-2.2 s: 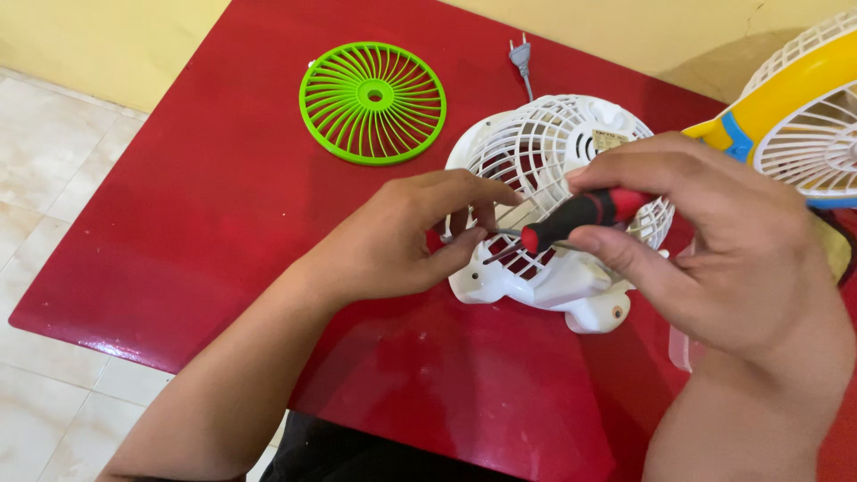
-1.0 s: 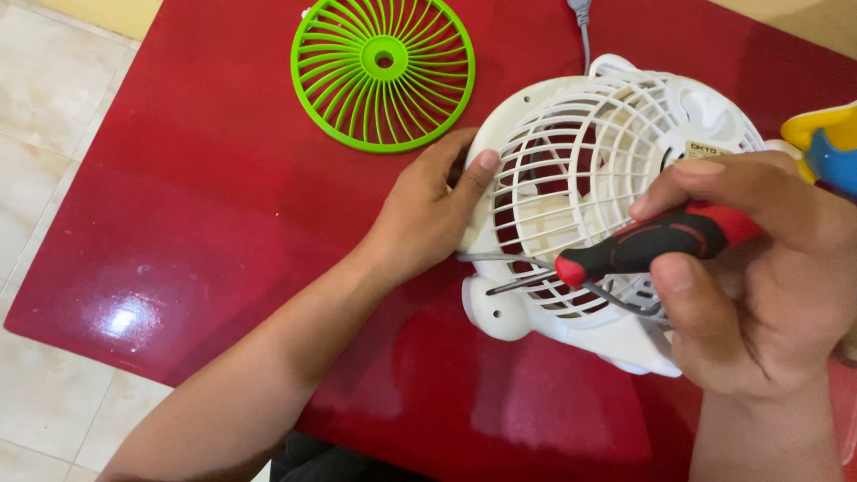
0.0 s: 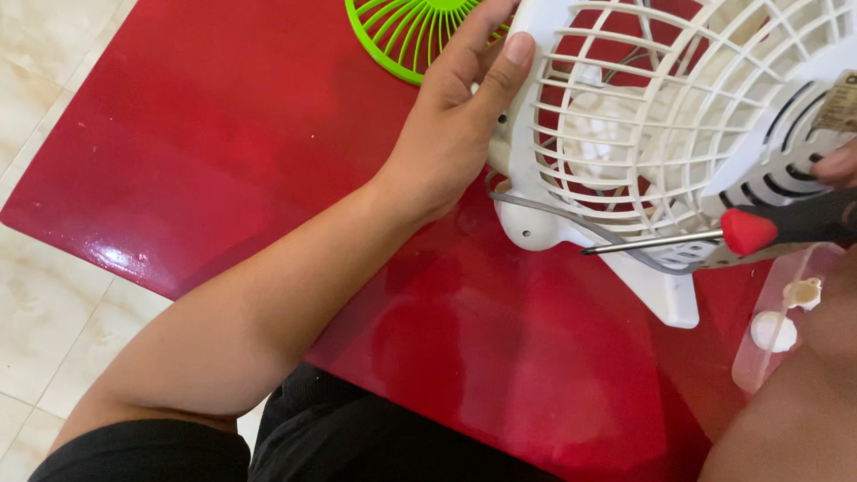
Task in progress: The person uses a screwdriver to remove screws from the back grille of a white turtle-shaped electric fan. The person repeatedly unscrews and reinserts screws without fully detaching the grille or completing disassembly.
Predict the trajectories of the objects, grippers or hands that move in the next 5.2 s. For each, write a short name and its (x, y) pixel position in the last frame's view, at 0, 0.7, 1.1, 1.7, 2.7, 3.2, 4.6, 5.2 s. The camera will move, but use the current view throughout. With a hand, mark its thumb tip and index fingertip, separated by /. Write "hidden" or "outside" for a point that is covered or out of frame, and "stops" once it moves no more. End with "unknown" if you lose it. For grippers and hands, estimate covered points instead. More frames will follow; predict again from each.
white turtle-shaped electric fan: (683, 114) (686, 118) (709, 105) (722, 99) (711, 132) (705, 137) (697, 138) (717, 133)
red and black screwdriver: (797, 225) (762, 242) (770, 255) (791, 208) (764, 139) (748, 154) (660, 177) (677, 166)
left hand: (519, 46)/(540, 16) (520, 52)/(535, 4) (522, 51)/(541, 3) (517, 61)/(532, 4) (587, 196)/(590, 107) (563, 247)/(582, 122) (554, 233)/(563, 114) (604, 231)/(601, 152)
right hand: (808, 183)/(811, 184) (794, 278)/(820, 238) (856, 277)/(856, 212) outside (836, 95)/(855, 72) (804, 120)/(814, 93) (651, 198)/(658, 128) (613, 152)/(703, 158)

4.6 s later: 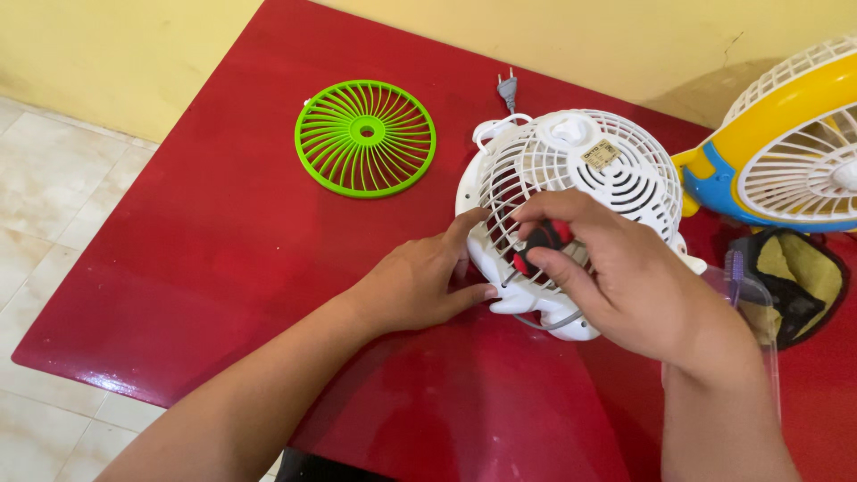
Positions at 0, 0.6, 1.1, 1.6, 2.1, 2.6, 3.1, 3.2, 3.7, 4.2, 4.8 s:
red and black screwdriver: (538, 246) (551, 237) (552, 233) (528, 253) (569, 237) (547, 252) (541, 240) (547, 239) (555, 221) (536, 243) (549, 245)
left hand: (490, 297)/(480, 208) (519, 290)/(505, 233) (529, 271)/(521, 236) (510, 265)/(517, 255) (556, 279)/(557, 218) (535, 266)/(559, 179) (541, 290)/(540, 173) (548, 294)/(541, 172) (530, 263)/(522, 153) (522, 265)/(549, 168) (541, 288)/(543, 189)
right hand: (536, 261)/(528, 215) (508, 233)/(566, 230) (497, 229)/(571, 232) (550, 263)/(521, 229) (527, 228)/(580, 231) (558, 265)/(534, 232) (510, 243)/(526, 222) (511, 233)/(538, 221) (513, 197)/(576, 217) (555, 248)/(541, 215) (512, 225)/(575, 232)

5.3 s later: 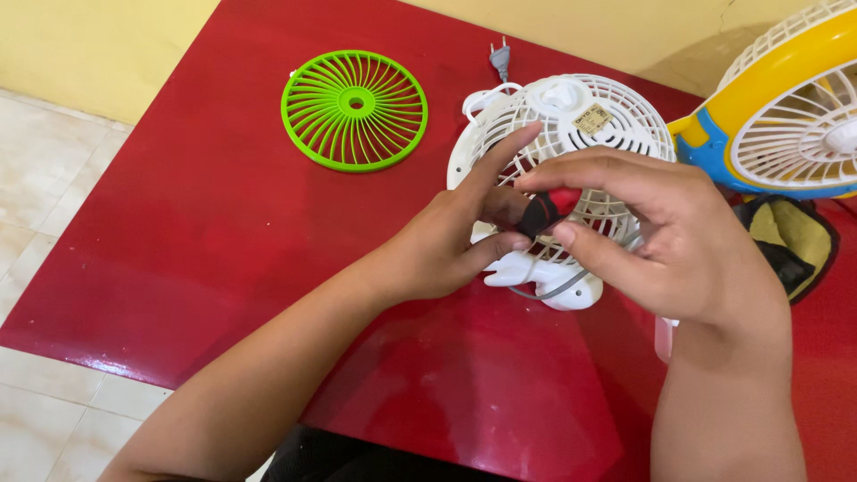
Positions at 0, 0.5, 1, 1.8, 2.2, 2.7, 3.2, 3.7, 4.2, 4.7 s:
red and black screwdriver: (540, 214) (530, 222) (540, 219) (532, 226) (538, 232) (538, 217) (529, 218) (540, 205) (538, 201) (524, 221)
left hand: (525, 247)/(533, 123) (470, 290)/(467, 251) (479, 278)/(476, 246) (479, 279)/(478, 248) (478, 277)/(480, 248) (480, 278)/(481, 247) (476, 279)/(469, 260) (527, 259)/(515, 207) (518, 242)/(516, 212) (506, 241)/(528, 222)
right hand: (561, 233)/(536, 180) (535, 233)/(534, 195) (512, 211)/(529, 192) (522, 252)/(518, 207) (532, 259)/(517, 222) (512, 228)/(527, 198) (488, 221)/(519, 191) (488, 202)/(570, 202) (516, 219)/(537, 178) (546, 233)/(525, 190)

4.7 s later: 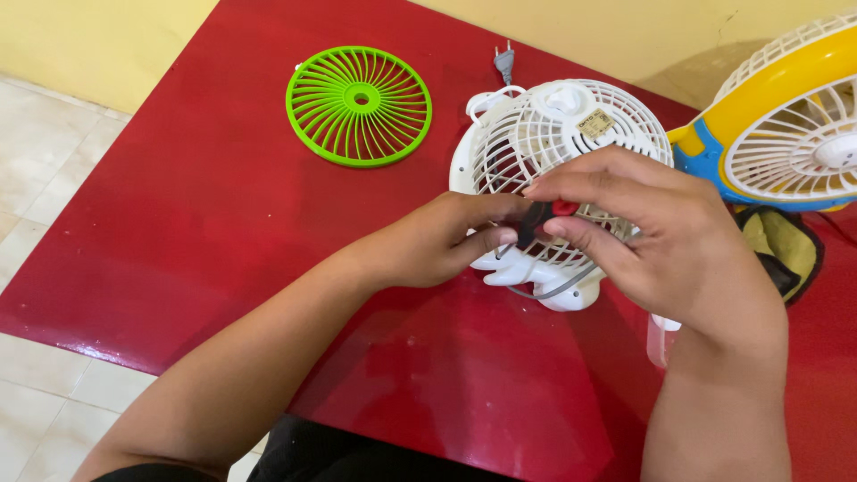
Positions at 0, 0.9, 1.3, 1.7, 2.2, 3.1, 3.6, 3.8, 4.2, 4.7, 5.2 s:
white turtle-shaped electric fan: (561, 187) (565, 187) (566, 187) (563, 188) (552, 197) (551, 225) (555, 149) (550, 145) (546, 184) (565, 218) (564, 220)
red and black screwdriver: (537, 218) (545, 224) (559, 211) (608, 159) (600, 162) (574, 201) (593, 221) (585, 222) (579, 203) (581, 187) (539, 184)
white curved plastic fan handle: (495, 92) (495, 92) (495, 92) (498, 92) (477, 109) (452, 157) (422, 110) (415, 103) (422, 149) (438, 206) (444, 227)
left hand: (515, 239)/(537, 220) (509, 254)/(537, 227) (470, 189)/(499, 159) (450, 213)/(484, 142) (445, 206)/(476, 171) (464, 148)/(444, 171) (405, 94)/(429, 102) (406, 92)/(425, 83) (444, 136)/(423, 144) (461, 188)/(433, 201) (457, 185)/(461, 175)
right hand: (558, 231)/(540, 187) (534, 249)/(521, 196) (541, 233)/(559, 170) (607, 131)/(658, 90) (609, 132)/(652, 89) (582, 181)/(606, 134) (615, 213)/(665, 171) (610, 215)/(663, 177) (595, 180)/(634, 134) (578, 179)/(638, 110) (525, 187)/(568, 166)

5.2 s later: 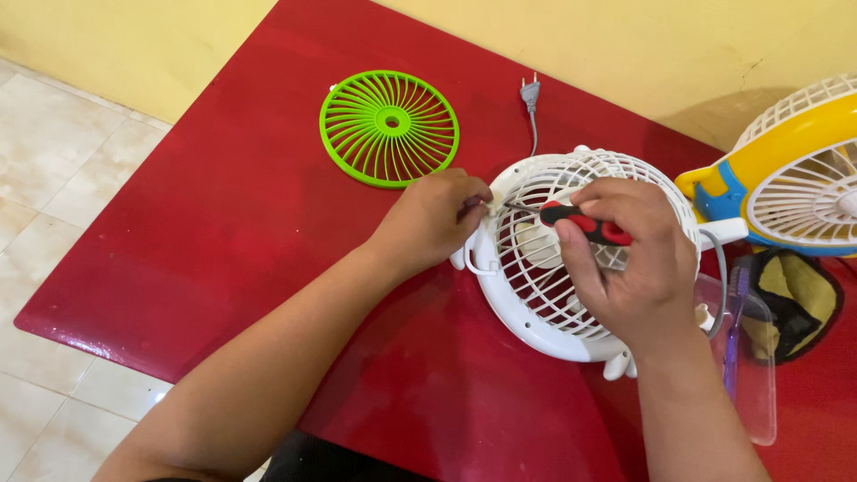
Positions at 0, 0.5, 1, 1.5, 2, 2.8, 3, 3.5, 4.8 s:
white turtle-shaped electric fan: (587, 252) (586, 249) (587, 246) (589, 249) (591, 247) (619, 245) (619, 245) (619, 245) (675, 165)
red and black screwdriver: (570, 218) (547, 218) (549, 213) (563, 207) (582, 196) outside outside outside (667, 331)
white curved plastic fan handle: (469, 252) (468, 254) (470, 248) (471, 249) (475, 255) (780, 314) (788, 361) (828, 387) (828, 387)
left hand: (482, 211)/(486, 202) (483, 206)/(473, 201) (480, 197)/(470, 192) (486, 263)/(478, 234) (473, 268)/(475, 254) (726, 370)/(735, 355) (730, 377)/(756, 367) (658, 350)/(661, 334) (757, 47)/outside
right hand: (555, 220)/(601, 204) (533, 225)/(553, 205) (537, 220)/(560, 206) (543, 208)/(574, 195) (573, 198)/(616, 177) outside outside outside (705, 337)/(696, 310)

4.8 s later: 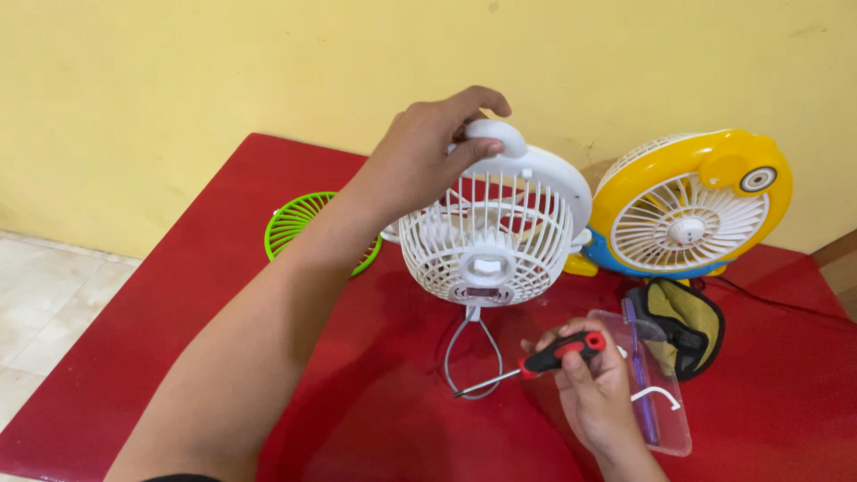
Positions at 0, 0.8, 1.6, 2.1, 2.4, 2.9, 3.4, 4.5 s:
white turtle-shaped electric fan: (489, 225) (500, 220) (498, 264) (497, 264) (498, 263) (488, 244) (468, 247) (466, 236)
red and black screwdriver: (546, 359) (650, 277) (655, 201) (651, 207) (695, 210) (681, 199) (684, 205) (676, 219)
left hand: (500, 145)/(502, 116) (506, 149)/(499, 133) (502, 161)/(515, 123) (503, 159)/(521, 129) (505, 157)/(517, 130) (480, 144)/(489, 114) (442, 135)/(455, 110) (433, 128)/(444, 105)
right hand: (571, 357)/(566, 335) (674, 290)/(692, 271) (681, 207)/(731, 208) (675, 214)/(723, 219) (708, 210)/(767, 216) (700, 203)/(759, 201) (700, 209)/(756, 200) (690, 215)/(743, 202)

